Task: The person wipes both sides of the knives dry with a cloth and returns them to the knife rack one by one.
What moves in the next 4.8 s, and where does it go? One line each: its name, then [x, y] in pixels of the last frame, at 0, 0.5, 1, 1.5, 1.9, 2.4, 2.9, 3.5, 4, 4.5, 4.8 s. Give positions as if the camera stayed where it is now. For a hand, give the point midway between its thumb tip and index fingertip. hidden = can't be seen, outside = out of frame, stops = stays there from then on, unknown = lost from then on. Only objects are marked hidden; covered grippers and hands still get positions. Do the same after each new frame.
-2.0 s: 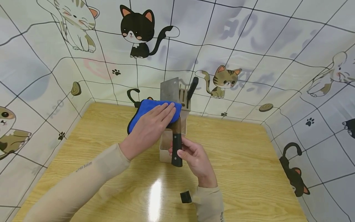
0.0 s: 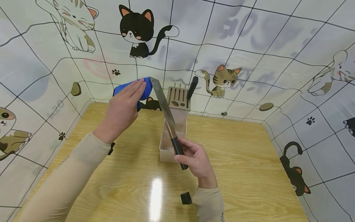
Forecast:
steel cleaver with black handle: [168, 118] [167, 118] [161, 120] [162, 121] [162, 121] [164, 120] [163, 120] [165, 121] [167, 121] [169, 123] [170, 123]
blue cloth with black trim: [132, 92] [123, 91] [119, 92] [120, 101] [122, 98] [130, 102] [129, 100] [131, 104] [139, 113] [146, 118] [150, 116]
left hand: [141, 91] [129, 87] [127, 89] [136, 97] [142, 94] [152, 101] [150, 97] [153, 101] [162, 114] [169, 122] [172, 124]

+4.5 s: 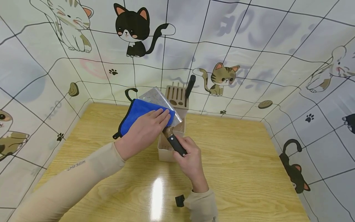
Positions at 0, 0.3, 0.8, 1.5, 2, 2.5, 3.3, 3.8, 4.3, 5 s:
blue cloth with black trim: [144, 117] [147, 115] [152, 116] [141, 112] [133, 103] [132, 100] [147, 113] [150, 113] [140, 106] [136, 106]
left hand: [167, 121] [169, 123] [174, 126] [164, 118] [153, 106] [151, 102] [169, 121] [172, 123] [161, 111] [155, 110]

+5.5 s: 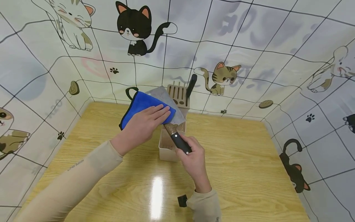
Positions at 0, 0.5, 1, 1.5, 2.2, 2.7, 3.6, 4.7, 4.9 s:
blue cloth with black trim: [145, 110] [150, 115] [153, 125] [152, 128] [147, 120] [152, 131] [149, 124] [143, 117] [142, 115]
left hand: [165, 117] [170, 123] [175, 134] [174, 136] [167, 124] [174, 138] [168, 128] [165, 123] [163, 120]

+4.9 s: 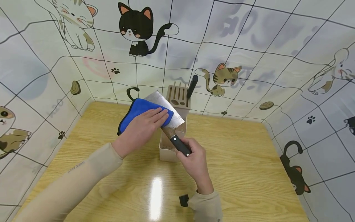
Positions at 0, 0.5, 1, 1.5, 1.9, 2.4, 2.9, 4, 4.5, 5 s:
blue cloth with black trim: [143, 115] [146, 113] [150, 114] [151, 115] [148, 114] [137, 106] [135, 100] [142, 102] [145, 104] [157, 113]
left hand: [164, 120] [167, 121] [170, 125] [172, 127] [169, 123] [156, 111] [144, 100] [144, 95] [155, 103] [168, 114]

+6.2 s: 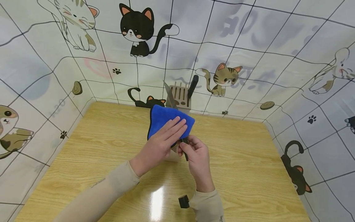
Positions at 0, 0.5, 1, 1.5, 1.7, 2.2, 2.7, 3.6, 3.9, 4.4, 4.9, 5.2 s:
steel cleaver with black handle: [176, 118] [174, 119] [176, 119] [175, 119] [173, 119] [169, 123] [168, 124] [168, 122] [168, 120] [174, 115] [181, 109] [183, 106]
blue cloth with black trim: [168, 124] [163, 113] [166, 118] [166, 114] [164, 111] [156, 103] [147, 95] [152, 108] [148, 109] [133, 109] [125, 117] [121, 125]
left hand: [179, 132] [172, 121] [181, 129] [180, 125] [175, 121] [166, 110] [158, 96] [162, 111] [156, 110] [141, 111] [134, 119] [133, 126]
right hand: [182, 140] [182, 141] [183, 140] [182, 142] [182, 144] [181, 147] [181, 148] [178, 144] [180, 141] [187, 137] [193, 128] [197, 123]

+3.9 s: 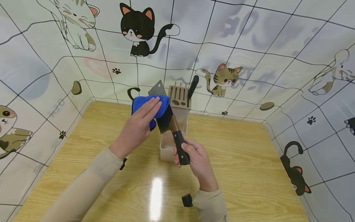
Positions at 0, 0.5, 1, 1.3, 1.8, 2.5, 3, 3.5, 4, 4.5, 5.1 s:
steel cleaver with black handle: [169, 120] [175, 115] [181, 109] [184, 107] [187, 104] [189, 102] [187, 99] [184, 92] [182, 86] [180, 84] [178, 82]
blue cloth with black trim: [149, 110] [133, 109] [125, 118] [121, 125] [119, 134] [119, 135] stops
left hand: [156, 111] [141, 111] [134, 119] [133, 127] [133, 132] [144, 130] [164, 130] stops
right hand: [180, 142] [188, 138] [193, 129] [197, 124] [202, 119] [204, 112] [200, 101] [199, 85] [196, 79] [194, 74] [188, 69]

